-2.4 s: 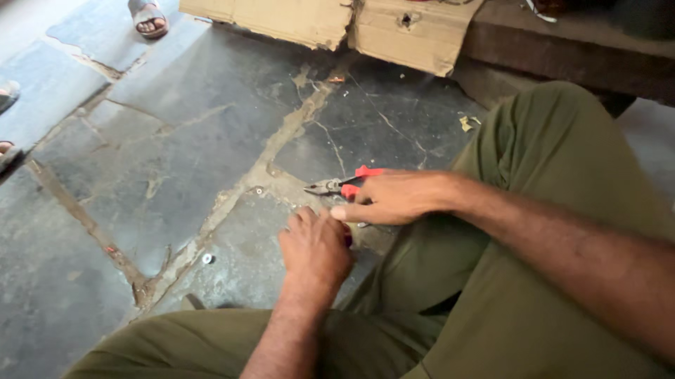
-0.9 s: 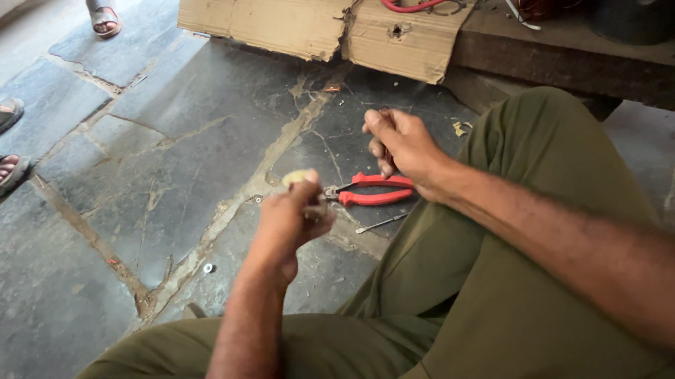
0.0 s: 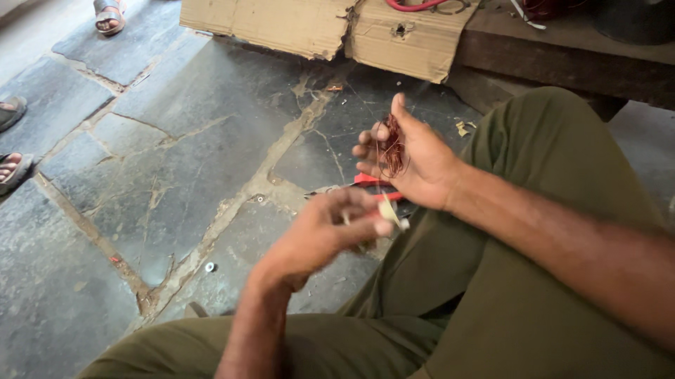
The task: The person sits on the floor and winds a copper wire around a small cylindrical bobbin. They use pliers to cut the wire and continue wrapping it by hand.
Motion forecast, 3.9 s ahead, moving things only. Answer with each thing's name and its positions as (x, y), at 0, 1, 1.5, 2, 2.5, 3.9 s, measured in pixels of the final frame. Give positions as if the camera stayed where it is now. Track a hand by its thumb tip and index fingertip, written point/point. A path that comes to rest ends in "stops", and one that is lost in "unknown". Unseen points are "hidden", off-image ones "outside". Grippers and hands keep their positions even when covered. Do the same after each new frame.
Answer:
white bobbin wound with copper wire: (373, 219) (305, 182) (320, 181) (312, 190) (361, 241) (313, 178)
tangled bundle of copper wire: (392, 145) (370, 162) (385, 143) hidden hidden hidden
left hand: (379, 219)/(376, 213) (298, 167)/(321, 173) (317, 169)/(328, 181) (309, 166)/(326, 186) (373, 242)/(362, 248) (297, 165)/(324, 175)
right hand: (402, 95)/(386, 139) (356, 128)/(360, 164) (390, 99)/(371, 131) (344, 188)/(342, 205) (363, 158)/(363, 167) (354, 226)/(351, 191)

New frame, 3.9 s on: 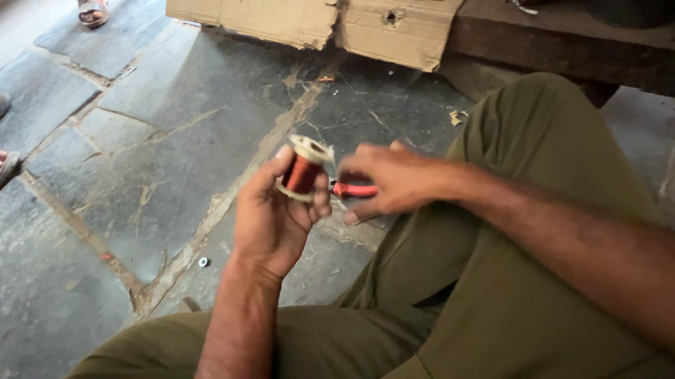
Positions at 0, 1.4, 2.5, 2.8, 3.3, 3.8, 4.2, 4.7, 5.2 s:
white bobbin wound with copper wire: (303, 169) (339, 231) (296, 177) (300, 172) (350, 180) (351, 175) (352, 195) (377, 193) (259, 168)
tangled bundle of copper wire: hidden hidden (366, 153) (353, 165) (376, 126) (392, 109) (414, 91) (437, 54) (419, 70)
left hand: (286, 156)/(314, 166) (347, 236)/(334, 225) (307, 179)/(293, 192) (273, 156)/(305, 158) (353, 195)/(369, 162) (325, 172)/(355, 145) (341, 161)/(364, 147) (404, 205)/(374, 151) (272, 145)/(278, 148)
right hand: (347, 217)/(343, 182) (372, 264)/(411, 229) (349, 125)/(346, 144) (338, 187)/(342, 174) (351, 142)/(359, 144) (362, 120)/(378, 124) (381, 97)/(396, 104) (413, 52)/(421, 72) (350, 202)/(358, 153)

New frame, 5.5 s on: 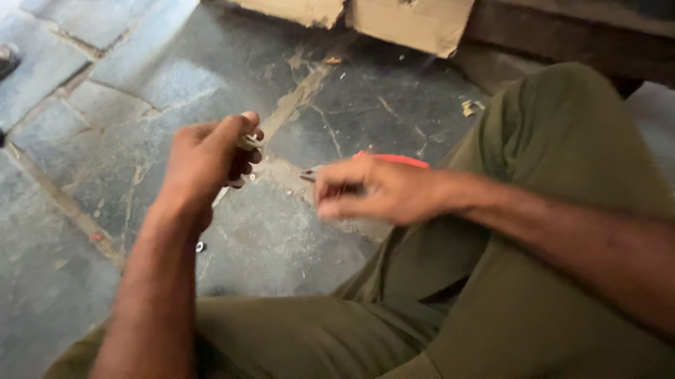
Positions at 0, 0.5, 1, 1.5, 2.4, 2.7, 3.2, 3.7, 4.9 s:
white bobbin wound with copper wire: (245, 154) (385, 196) (298, 134) (370, 186) (282, 132) (269, 125) (333, 143) (343, 182) (294, 149)
tangled bundle of copper wire: (426, 70) (402, 91) (349, 143) (399, 100) (394, 115) (392, 121) (409, 87) (373, 96) (364, 139)
left hand: (252, 117)/(261, 137) (407, 219)/(392, 201) (311, 147)/(288, 137) (371, 157)/(378, 183) (278, 116)/(265, 131) (229, 99)/(278, 125) (351, 146)/(350, 138) (346, 206)/(340, 177) (267, 122)/(295, 139)
right hand: (327, 215)/(329, 215) (407, 39)/(391, 56) (324, 156)/(355, 171) (402, 50)/(388, 72) (343, 179)/(385, 170) (367, 95)/(367, 111) (398, 45)/(400, 71) (344, 97)/(370, 108) (336, 150)/(362, 160)

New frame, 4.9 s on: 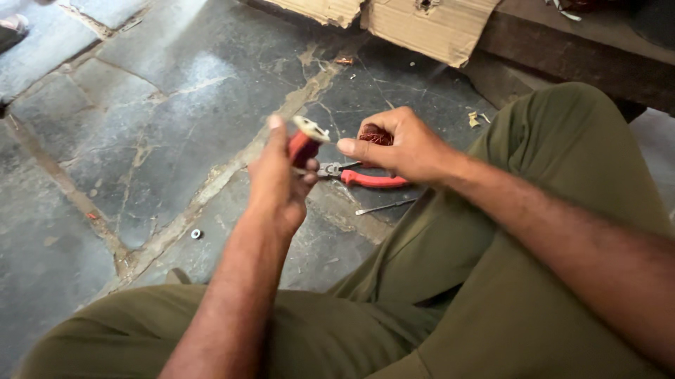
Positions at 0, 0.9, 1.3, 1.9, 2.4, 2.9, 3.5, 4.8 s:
white bobbin wound with copper wire: (304, 143) (351, 177) (361, 203) (305, 138) (376, 184) (388, 204) (361, 155) (371, 196)
tangled bundle of copper wire: (374, 137) (423, 110) (416, 123) (403, 146) (423, 121) (422, 122) (391, 158) (417, 91)
left hand: (280, 114)/(304, 133) (334, 151)/(344, 180) (365, 175)/(362, 208) (290, 118)/(305, 127) (376, 206)/(368, 185) (392, 203)/(374, 205) (347, 133)/(362, 159) (363, 169)/(369, 193)
right hand: (346, 146)/(370, 158) (414, 70)/(409, 100) (373, 137)/(389, 121) (387, 111)/(383, 136) (426, 70)/(419, 100) (423, 71)/(418, 99) (366, 167)/(373, 166) (395, 85)/(398, 101)

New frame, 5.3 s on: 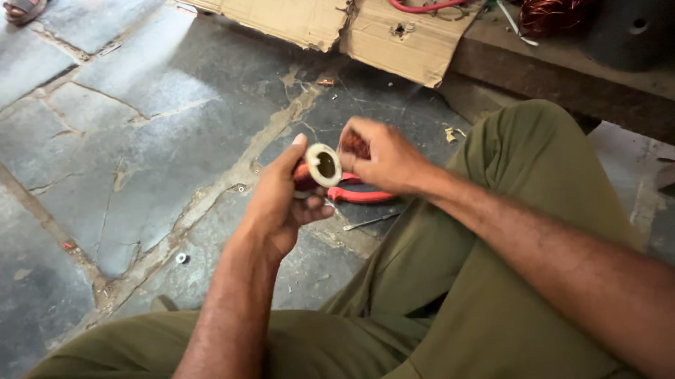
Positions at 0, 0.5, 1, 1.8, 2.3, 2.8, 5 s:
white bobbin wound with copper wire: (315, 168) (307, 179) (315, 187) (286, 193) (270, 143) (257, 156) (351, 157)
tangled bundle of copper wire: (355, 145) (364, 162) (389, 131) (385, 140) (382, 147) (440, 82) hidden
left hand: (292, 140)/(311, 166) (303, 146)/(309, 158) (314, 164)/(319, 161) (293, 149)/(288, 170) (277, 136)/(286, 134) (274, 129)/(266, 142) (256, 124)/(218, 97)
right hand: (334, 158)/(347, 153) (343, 174)/(356, 179) (370, 127)/(378, 136) (353, 207)/(363, 196) (369, 161)/(383, 155) (418, 58)/(431, 70) unknown

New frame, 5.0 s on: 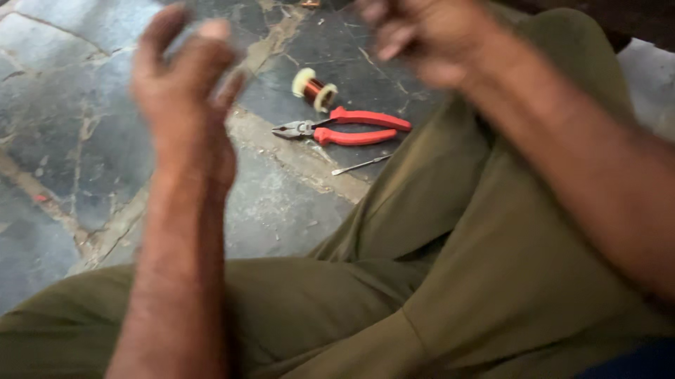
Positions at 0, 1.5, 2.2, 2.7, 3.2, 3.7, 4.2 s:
white bobbin wound with copper wire: (314, 91) (314, 91) (314, 91) (314, 91) (314, 91) (370, 125) (304, 171)
tangled bundle of copper wire: hidden (248, 75) (233, 56) (244, 83) (209, 68) (300, 107) (213, 71)
left hand: (219, 54)/(169, 22) (254, 90)/(256, 75) (245, 33)/(252, 49) (297, 88)/(289, 100) (224, 38)/(229, 58) (324, 106)/(307, 136) (220, 29)/(218, 51)

